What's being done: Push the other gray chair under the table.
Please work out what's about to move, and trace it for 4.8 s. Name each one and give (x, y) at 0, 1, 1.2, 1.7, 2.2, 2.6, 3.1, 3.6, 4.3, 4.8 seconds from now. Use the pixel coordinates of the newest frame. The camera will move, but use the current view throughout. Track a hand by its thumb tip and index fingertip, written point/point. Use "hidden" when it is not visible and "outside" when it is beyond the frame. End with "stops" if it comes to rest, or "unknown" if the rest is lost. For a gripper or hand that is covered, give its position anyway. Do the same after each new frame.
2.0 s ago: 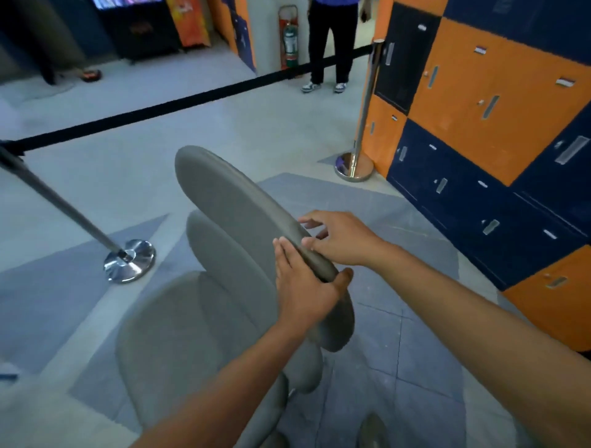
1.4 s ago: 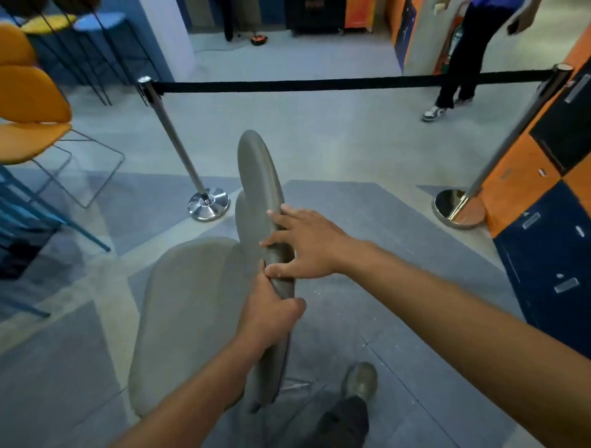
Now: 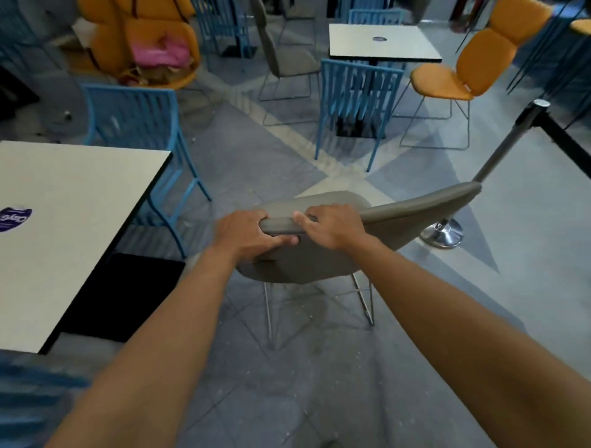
gray padded chair: (319, 245) (388, 343) (410, 365) (415, 372) (439, 322) (430, 274) (398, 219) (405, 189) (393, 175) (359, 172)
left hand: (298, 239)/(264, 233) (405, 371)/(343, 382) (441, 399)/(372, 410) (463, 365)/(419, 352) (479, 294)/(442, 298) (463, 243)/(425, 245) (420, 191)/(407, 198) (425, 163)/(391, 180) (383, 176)/(385, 200) (344, 176)/(349, 197)
right hand: (294, 213)/(306, 220) (378, 329)/(379, 321) (410, 352)/(421, 350) (449, 334)/(435, 322) (466, 246)/(464, 252) (437, 203)/(442, 210) (398, 157)/(405, 165) (391, 150)/(398, 156) (377, 145)/(376, 151) (340, 142)/(347, 145)

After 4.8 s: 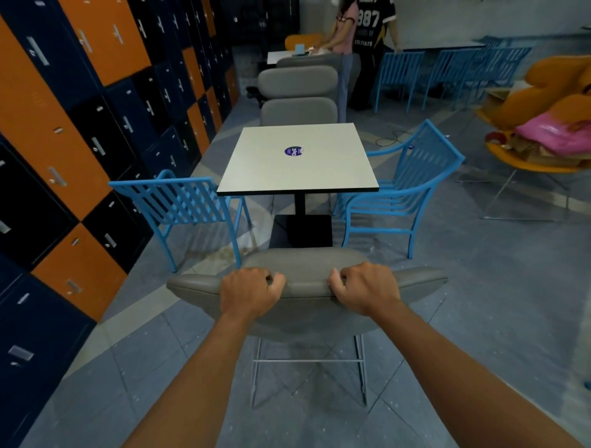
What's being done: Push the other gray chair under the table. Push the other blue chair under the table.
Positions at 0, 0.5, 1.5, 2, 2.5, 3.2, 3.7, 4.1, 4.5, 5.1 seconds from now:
gray padded chair: (306, 305) (295, 258) (290, 222) (286, 217) (287, 219) (314, 269) stops
blue slatted armchair: (185, 211) (185, 211) (185, 211) (185, 211) (185, 211) (185, 211) (185, 211) (185, 211) (185, 197) (183, 203)
left hand: (275, 275)/(261, 291) (272, 237)/(259, 253) (267, 202)/(256, 214) (269, 197)/(258, 211) (268, 198)/(257, 212) (202, 186)/(202, 201) (141, 184)/(141, 187) (152, 184)/(153, 180) (170, 180)/(176, 172) (159, 189)/(169, 182)
right hand: (335, 270)/(356, 289) (323, 232)/(342, 248) (310, 199)/(329, 216) (309, 194)/(329, 210) (310, 195)/(326, 212) (211, 189)/(229, 204) (156, 175)/(168, 185) (165, 173)/(170, 171) (188, 176)/(193, 176) (182, 183)/(188, 184)

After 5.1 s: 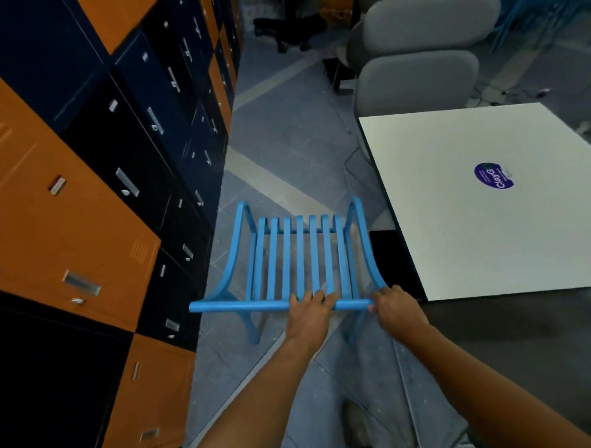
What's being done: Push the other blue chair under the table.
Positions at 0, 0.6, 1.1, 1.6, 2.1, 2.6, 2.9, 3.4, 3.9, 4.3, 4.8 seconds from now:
blue slatted armchair: (295, 272) (257, 292) (251, 295) (256, 303) (250, 310) (260, 326) (256, 329) (256, 330) (262, 307) (270, 274) (284, 243)
left hand: (318, 312)/(332, 293) (206, 358)/(226, 344) (216, 356)/(174, 332) (315, 359)/(297, 337) (319, 336)/(307, 321) (305, 417)/(302, 389) (284, 435)/(284, 399) (296, 415)/(288, 395) (295, 385)/(290, 370) (303, 330)/(300, 316) (308, 282)/(307, 275)
right hand: (371, 301)/(373, 295) (251, 373)/(265, 366) (282, 348)/(278, 337) (317, 327)/(305, 312) (320, 319)/(317, 300) (318, 371)/(322, 348) (299, 402)/(310, 381) (311, 404)/(323, 385) (315, 374)/(325, 358) (321, 327)/(331, 316) (325, 281)/(336, 277)

